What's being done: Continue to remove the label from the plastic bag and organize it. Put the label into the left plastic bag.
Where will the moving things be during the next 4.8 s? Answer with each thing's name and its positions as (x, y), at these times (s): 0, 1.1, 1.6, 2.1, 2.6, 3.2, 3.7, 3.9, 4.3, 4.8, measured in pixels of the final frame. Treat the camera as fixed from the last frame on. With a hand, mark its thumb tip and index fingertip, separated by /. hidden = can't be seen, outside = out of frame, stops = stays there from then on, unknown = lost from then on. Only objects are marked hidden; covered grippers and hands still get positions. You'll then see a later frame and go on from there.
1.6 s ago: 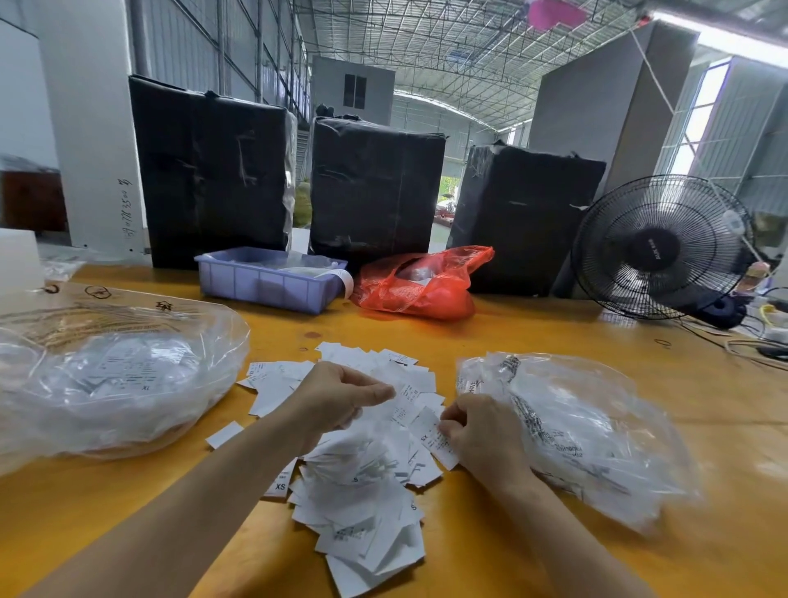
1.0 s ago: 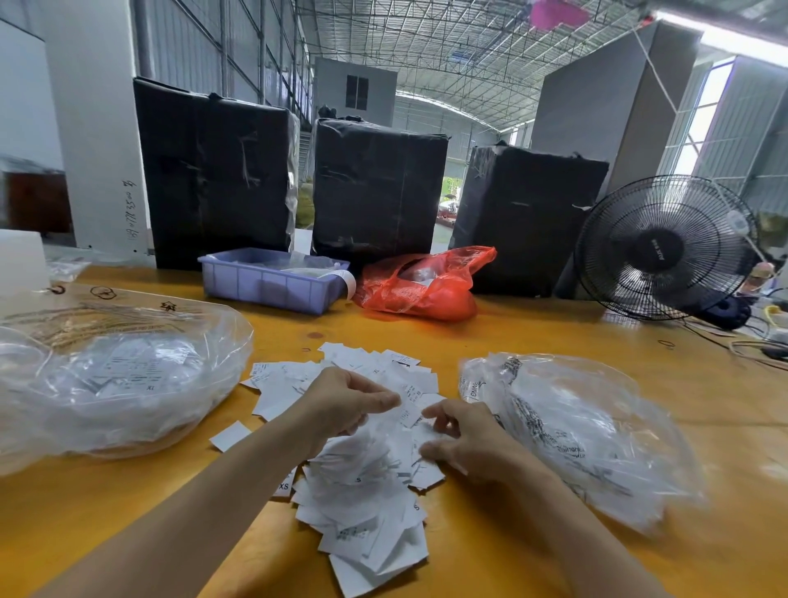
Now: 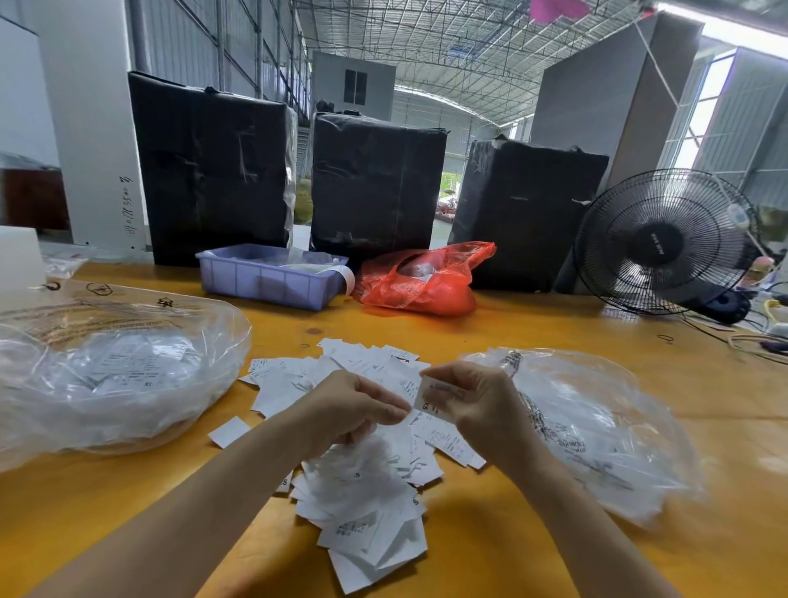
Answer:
white printed label: (433, 397) (420, 416) (397, 405) (404, 384) (394, 404) (413, 401) (400, 386) (257, 320) hidden hidden
small clear plastic sleeve: (400, 418) (403, 417) (394, 405) (399, 391) (394, 404) (413, 401) (401, 389) (256, 326) hidden hidden
left hand: (402, 419)/(408, 413) (421, 402)/(423, 405) (412, 375)/(407, 382) (409, 365)/(407, 379) (414, 366)/(412, 382) (416, 391)/(415, 396) (385, 389)/(380, 391) (241, 315)/(241, 323) (102, 341)/(100, 339) (366, 372)/(365, 366)
right hand: (428, 391)/(418, 371) (401, 412)/(418, 374) (406, 400)/(412, 383) (406, 385)/(421, 354) (401, 393)/(406, 369) (426, 383)/(427, 384) (440, 376)/(440, 368) (490, 337)/(490, 326) (566, 401)/(578, 396) (577, 388)/(573, 399)

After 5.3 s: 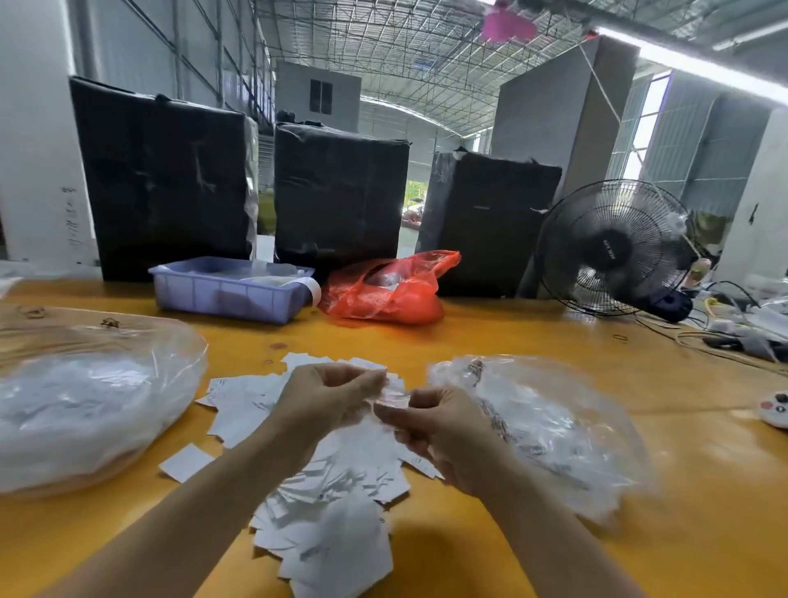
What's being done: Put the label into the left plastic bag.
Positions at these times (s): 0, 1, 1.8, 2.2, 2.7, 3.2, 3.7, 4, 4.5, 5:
white printed label: hidden hidden hidden (403, 446) (411, 455) (400, 419) (408, 383) (399, 388) (389, 404) (394, 397)
small clear plastic sleeve: (389, 395) (358, 430) (369, 406) (330, 392) (348, 412) (360, 431) (367, 440) (369, 440) (366, 431) (369, 426)
left hand: (389, 373)/(388, 383) (363, 420)/(361, 426) (380, 384)/(375, 387) (325, 376)/(319, 374) (348, 394)/(335, 398) (361, 405)/(359, 410) (366, 423)/(370, 426) (370, 426)/(373, 431) (368, 422)/(369, 425) (367, 418)/(370, 420)
right hand: (371, 414)/(377, 415) (337, 444)/(356, 374) (375, 408)/(376, 407) (388, 419)/(381, 410) (389, 460)/(413, 432) (397, 407)/(392, 412) (399, 389)/(402, 384) (391, 394)/(393, 386) (377, 415)/(387, 409) (381, 406)/(395, 402)

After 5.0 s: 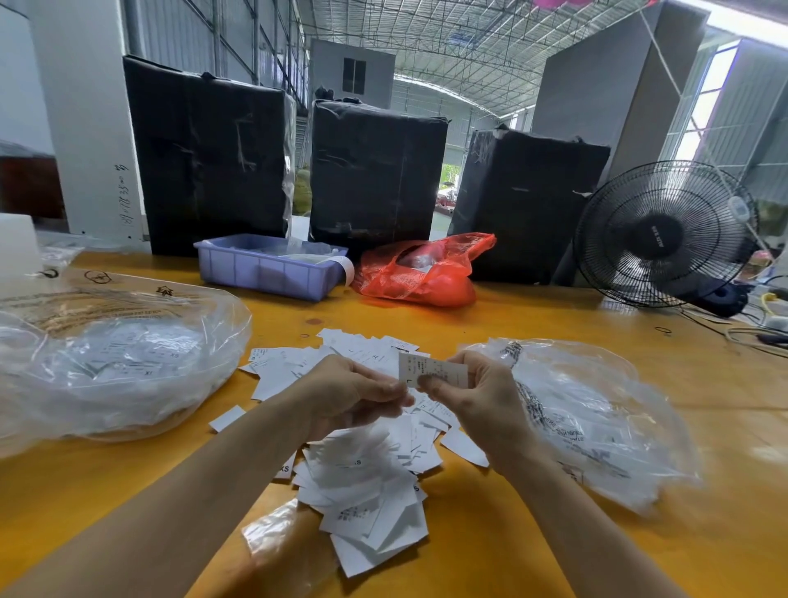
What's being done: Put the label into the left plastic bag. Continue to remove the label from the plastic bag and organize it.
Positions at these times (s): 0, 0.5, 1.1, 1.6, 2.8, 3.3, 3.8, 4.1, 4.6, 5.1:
white printed label: (432, 372) (423, 386) (423, 393) (412, 396) (406, 386) (361, 356) hidden hidden hidden hidden
small clear plastic sleeve: (405, 399) (400, 398) (406, 399) (408, 398) (406, 386) (362, 359) hidden hidden hidden hidden
small clear plastic sleeve: hidden hidden hidden hidden hidden hidden hidden hidden (447, 355) (413, 373)
left hand: (404, 392)/(406, 394) (401, 390)/(401, 389) (415, 380)/(413, 402) (412, 374)/(413, 406) (406, 343)/(406, 363) (348, 357)/(342, 366) (121, 328)/(106, 321) (265, 308)/(246, 285) (433, 336)/(436, 367) (400, 359)/(397, 368)
right hand: (418, 381)/(431, 377) (412, 393)/(425, 390) (408, 409)/(418, 402) (425, 391)/(421, 403) (426, 372)/(418, 369) (469, 341)/(461, 343) (540, 415)/(554, 424) (561, 379)/(581, 406) (457, 337)/(446, 357) (426, 368)/(423, 374)

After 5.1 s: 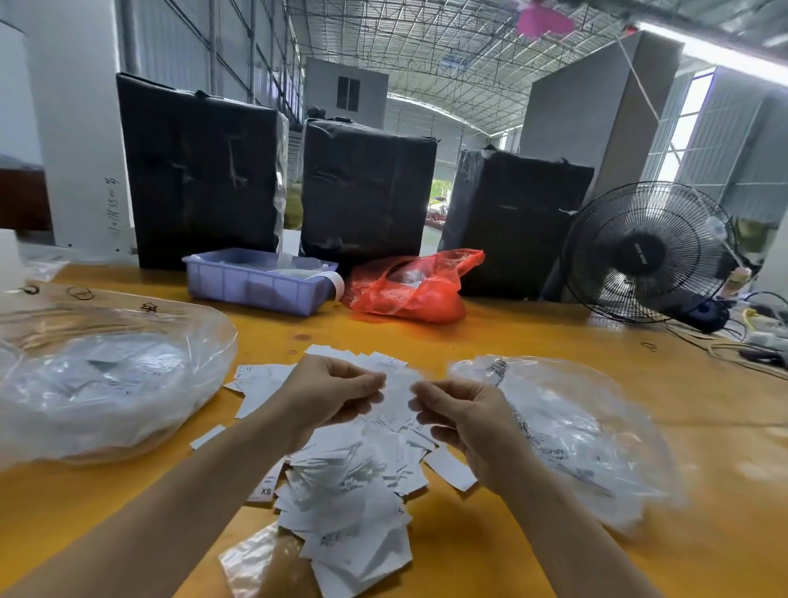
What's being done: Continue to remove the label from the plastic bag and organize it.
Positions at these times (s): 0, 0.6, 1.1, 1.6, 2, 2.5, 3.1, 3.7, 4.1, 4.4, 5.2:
white printed label: (451, 469) (451, 469) (444, 466) (426, 413) (413, 395) (423, 374) (419, 371) (415, 388) (409, 400) stops
small clear plastic sleeve: (399, 392) (407, 401) (380, 415) (384, 416) (384, 418) (386, 422) (380, 428) (374, 415) (377, 409) (395, 404) (400, 407)
left hand: (387, 378)/(383, 387) (408, 427)/(415, 391) (384, 412)/(372, 400) (388, 409)/(369, 394) (392, 409)/(383, 391) (402, 415)/(397, 405) (406, 422)/(402, 416) (395, 411)/(388, 401) (392, 399)/(383, 393) (406, 415)/(394, 400) (398, 392)/(403, 403)
right hand: (412, 387)/(409, 393) (393, 410)/(405, 424) (451, 480)/(453, 446) (424, 411)/(418, 407) (414, 394)/(415, 387) (416, 382)/(424, 371) (412, 377)/(419, 367) (403, 400)/(408, 387) (401, 407)/(396, 407) (406, 402)/(398, 409) (414, 391)/(412, 364)

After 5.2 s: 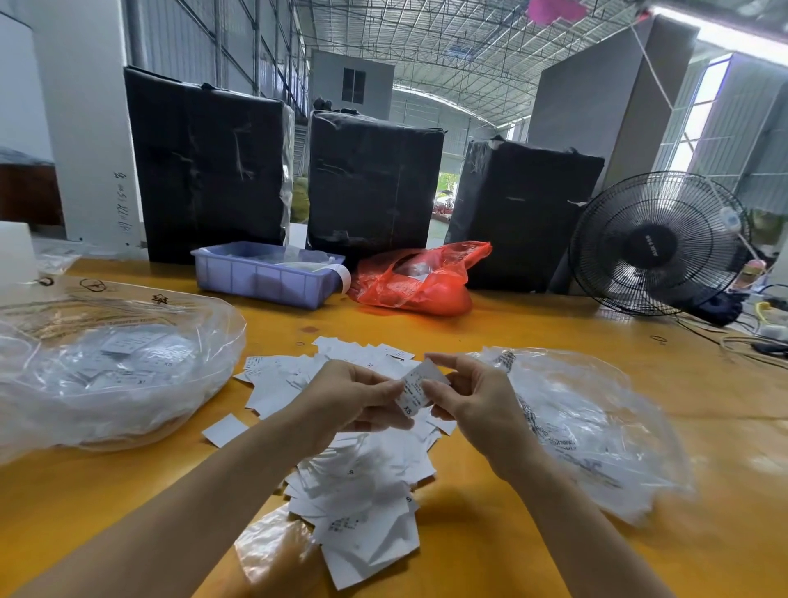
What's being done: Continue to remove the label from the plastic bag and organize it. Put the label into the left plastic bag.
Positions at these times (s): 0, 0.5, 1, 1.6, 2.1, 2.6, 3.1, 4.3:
white printed label: (420, 387) (417, 390) (431, 379) (415, 413) (385, 402) (410, 407) (408, 408) hidden
small clear plastic sleeve: (408, 397) (406, 402) (408, 408) (414, 409) (387, 398) (410, 402) (408, 408) hidden
left hand: (405, 383)/(411, 393) (397, 401)/(391, 381) (409, 415)/(401, 394) (407, 395)/(405, 396) (394, 371)/(390, 378) (409, 375)/(401, 395) (404, 409)/(395, 412) (389, 419)/(371, 419)
right hand: (422, 381)/(419, 355) (412, 398)/(416, 357) (424, 384)/(431, 352) (420, 384)/(409, 384) (385, 404)/(387, 375) (421, 384)/(419, 398) (418, 396)/(411, 400) (541, 416)/(550, 431)

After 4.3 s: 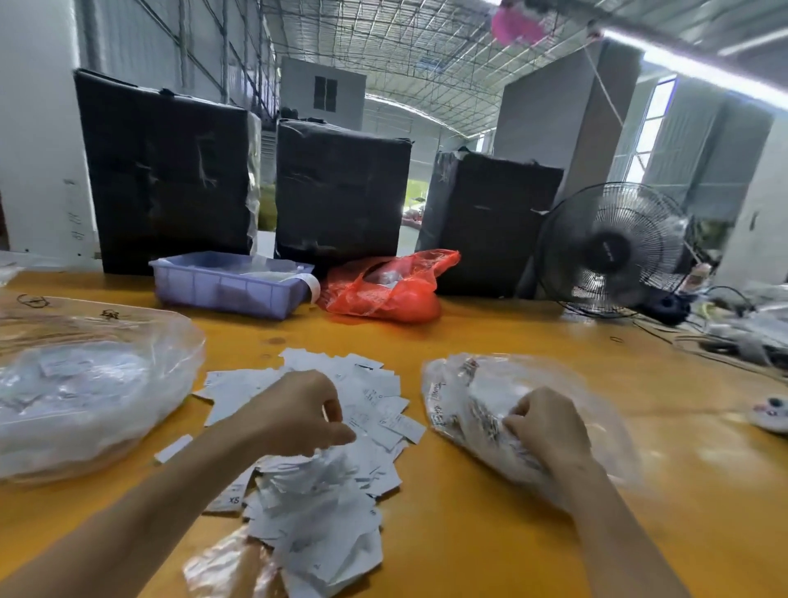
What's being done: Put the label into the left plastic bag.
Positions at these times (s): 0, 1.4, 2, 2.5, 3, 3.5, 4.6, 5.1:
small clear plastic sleeve: hidden (327, 409) (358, 407) (345, 396) (278, 378) (259, 360) (314, 383) (321, 384)
white printed label: hidden hidden hidden hidden hidden hidden (336, 388) (358, 359)
left hand: (354, 431)/(336, 431) (337, 332)/(337, 398) (354, 400)/(339, 404) (344, 362)/(343, 367) (272, 363)/(263, 364) (248, 359)/(242, 360) (308, 375)/(298, 370) (314, 376)/(310, 375)
right hand: (505, 420)/(514, 434) (343, 401)/(330, 407) (391, 359)/(361, 381) (353, 419)/(351, 420) (278, 432)/(280, 408) (262, 432)/(263, 439) (349, 380)/(342, 372) (354, 382)/(350, 363)

